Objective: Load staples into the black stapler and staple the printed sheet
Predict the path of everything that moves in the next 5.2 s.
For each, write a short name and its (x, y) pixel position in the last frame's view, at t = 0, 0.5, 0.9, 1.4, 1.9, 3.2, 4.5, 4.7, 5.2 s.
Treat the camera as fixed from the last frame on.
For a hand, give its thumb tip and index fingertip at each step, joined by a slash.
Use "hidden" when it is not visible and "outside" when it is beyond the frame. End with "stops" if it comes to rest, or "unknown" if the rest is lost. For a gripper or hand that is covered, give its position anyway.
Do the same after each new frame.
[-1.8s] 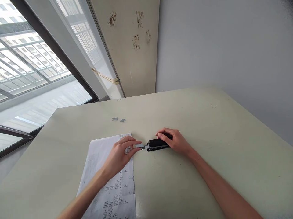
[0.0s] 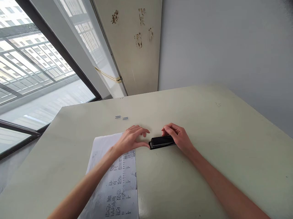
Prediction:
black stapler: (163, 142) (161, 144) (163, 144) (163, 143) (156, 145) (154, 147) (156, 145) (164, 145) (164, 144)
printed paper sheet: (114, 178) (115, 180) (130, 174) (135, 173) (137, 169) (137, 168) (135, 167) (130, 170) (126, 170)
left hand: (150, 145)/(148, 134) (133, 132)/(125, 136) (141, 126)/(133, 131) (140, 136)/(138, 137) (150, 170)/(155, 155) (154, 169)/(158, 155) (152, 169)/(157, 155) (146, 170)/(151, 154) unknown
right hand: (165, 126)/(164, 134) (161, 131)/(162, 138) (161, 132)/(162, 137) (162, 132)/(162, 136) (149, 130)/(150, 130) (146, 135)/(148, 132) (153, 134)/(151, 127) (164, 133)/(161, 131) (171, 131)/(165, 135)

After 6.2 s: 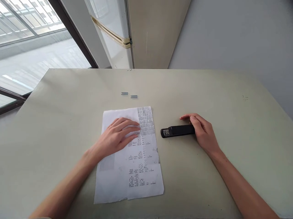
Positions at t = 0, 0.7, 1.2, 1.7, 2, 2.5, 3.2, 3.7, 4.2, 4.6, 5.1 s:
black stapler: (179, 131) (179, 131) (178, 132) (202, 112) (211, 108) (217, 109) (188, 120) (177, 131) stops
printed paper sheet: (129, 153) (126, 152) (126, 153) (176, 139) (217, 130) (233, 130) (232, 133) stops
left hand: (136, 136)/(141, 131) (131, 134)/(136, 129) (111, 161)/(112, 139) (165, 144)/(168, 126) (207, 135)/(213, 121) (211, 144)/(218, 138) (170, 144)/(166, 149) (159, 133)/(162, 126) (158, 137)/(164, 133) (157, 135)/(163, 130) (142, 118)/(143, 118)
right hand: (192, 116)/(182, 121) (191, 116)/(183, 120) (175, 136)/(177, 130) (199, 113)/(199, 112) (210, 108)/(207, 107) (216, 110)/(217, 107) (186, 124)/(188, 118) (174, 135)/(176, 127) (174, 135)/(176, 127) (187, 126)/(180, 125) (195, 120)/(186, 119)

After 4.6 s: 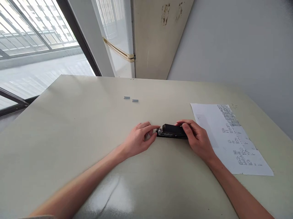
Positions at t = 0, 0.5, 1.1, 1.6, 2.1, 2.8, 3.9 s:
black stapler: (173, 131) (174, 131) (173, 131) (173, 131) (175, 142) (176, 145) (178, 130)
left hand: (156, 134)/(161, 130) (142, 117)/(143, 117) (136, 111)/(137, 112) (144, 112)/(148, 117) (143, 116)/(151, 119) (151, 128)/(153, 124) (148, 129)/(153, 118)
right hand: (183, 125)/(177, 126) (191, 121)/(182, 121) (191, 120)/(182, 121) (171, 135)/(171, 129) (173, 131)/(166, 131) (174, 135)/(164, 132) (177, 125)/(174, 121)

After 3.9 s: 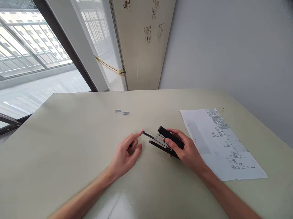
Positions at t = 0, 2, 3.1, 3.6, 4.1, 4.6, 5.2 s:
black stapler: (168, 142) (206, 134) (190, 135) (163, 139) (163, 142) stops
right hand: (166, 138)/(164, 132) (207, 132)/(205, 118) (190, 137)/(189, 125) (163, 141)/(160, 132) (161, 145)/(160, 137) (160, 146)/(160, 137) (166, 160)/(160, 152)

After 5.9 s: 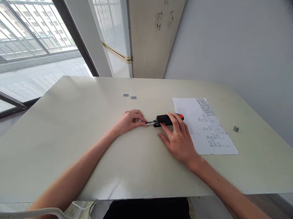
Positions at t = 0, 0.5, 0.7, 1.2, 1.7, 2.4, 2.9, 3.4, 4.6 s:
right hand: (161, 133)/(159, 123) (162, 133)/(159, 123) (163, 133)/(160, 123) (167, 133)/(161, 126) (171, 133)/(162, 125) (167, 133)/(161, 120) (168, 133)/(162, 120) (169, 132)/(163, 122) (166, 134)/(163, 122)

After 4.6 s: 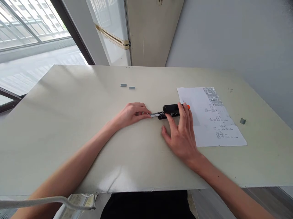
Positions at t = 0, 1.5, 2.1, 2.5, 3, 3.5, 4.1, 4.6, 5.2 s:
black stapler: (174, 111) (174, 111) (169, 115) (167, 118) (167, 118) (165, 118) (164, 117) (163, 118) (162, 118)
silver staple strip: (132, 88) (132, 88) (132, 88) (132, 88) (132, 88) (132, 88) (132, 99) (132, 109) (127, 107)
left hand: (151, 117)/(151, 117) (154, 120)/(151, 119) (145, 120)/(144, 119) (153, 123)/(151, 118) (158, 122)/(150, 119) (132, 112)/(128, 115) (132, 88)/(132, 88) (134, 109)/(132, 109) (128, 105)/(127, 107)
right hand: (166, 126)/(164, 113) (166, 125)/(165, 112) (169, 118)/(169, 113) (167, 122)/(168, 115) (166, 122)/(167, 115) (164, 122)/(166, 116) stops

